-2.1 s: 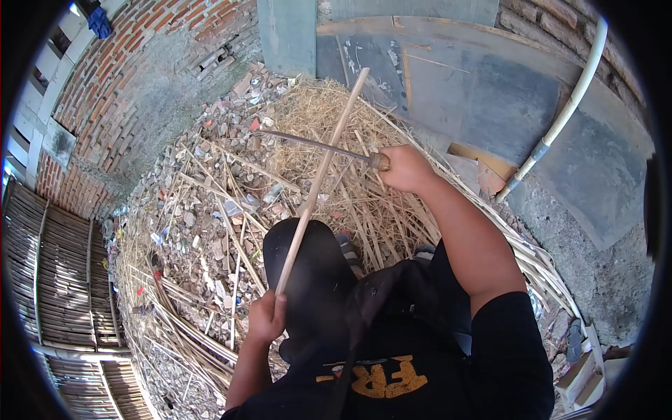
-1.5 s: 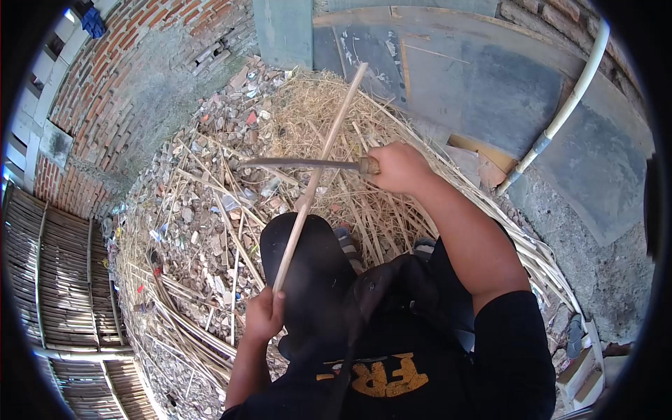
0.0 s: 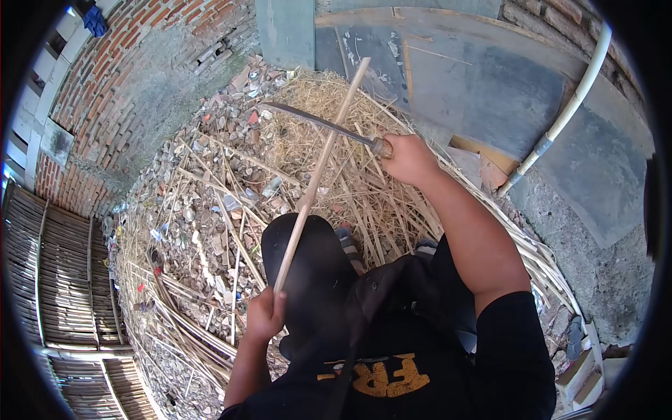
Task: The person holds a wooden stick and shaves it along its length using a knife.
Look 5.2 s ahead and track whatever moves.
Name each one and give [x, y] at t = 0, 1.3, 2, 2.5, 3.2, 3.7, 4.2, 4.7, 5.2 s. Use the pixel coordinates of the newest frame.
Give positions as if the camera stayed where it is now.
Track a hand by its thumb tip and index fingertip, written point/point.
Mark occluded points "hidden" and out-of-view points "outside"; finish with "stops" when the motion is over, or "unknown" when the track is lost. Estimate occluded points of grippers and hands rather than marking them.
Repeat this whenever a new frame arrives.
long wooden stick: [317, 174] [311, 172] [312, 173] [319, 172] [319, 179] [323, 181] [324, 181] [323, 180] [326, 187]
long knife with wooden handle: [332, 126] [317, 152] [308, 191] [320, 164] [315, 158] [310, 182] [313, 173] [329, 128] [346, 117]
right hand: [386, 160]/[385, 150] [379, 174]/[378, 163] [374, 187]/[368, 177] [389, 175]/[380, 161] [379, 173]/[375, 164] [376, 188]/[373, 178] [380, 183]/[376, 175] [382, 165]/[382, 154] [394, 150]/[392, 143]

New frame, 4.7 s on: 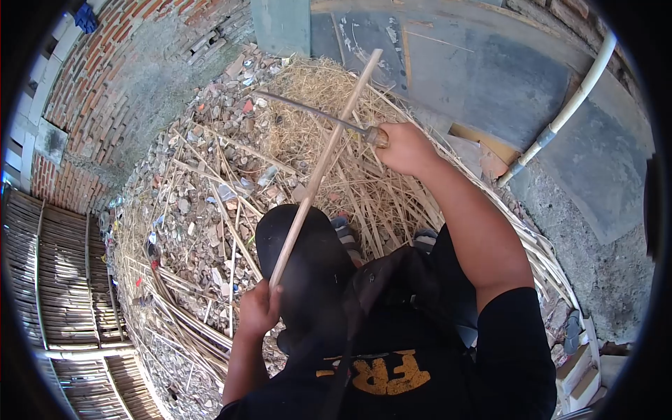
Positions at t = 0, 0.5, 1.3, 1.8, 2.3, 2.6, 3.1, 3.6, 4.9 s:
long wooden stick: [319, 169] [322, 176] [328, 164] [328, 164] [320, 164] [324, 158] [331, 161] [311, 166] [307, 163]
long knife with wooden handle: [324, 115] [343, 104] [322, 130] [345, 91] [353, 85] [327, 120] [367, 76] [337, 118] [332, 135]
left hand: [280, 287]/[268, 298] [276, 285]/[265, 297] [280, 282]/[271, 294] [277, 281]/[269, 294] [276, 281]/[269, 293] [277, 280]/[270, 293] [279, 282]/[269, 294] [266, 299]/[259, 312] [268, 287]/[268, 296]
right hand: [380, 153]/[381, 142] [393, 138]/[391, 131] [388, 150]/[386, 140] [402, 129]/[401, 118] [399, 130]/[399, 120] [394, 141]/[394, 131] [414, 121]/[413, 109] [404, 129]/[404, 119] [398, 145]/[394, 133]

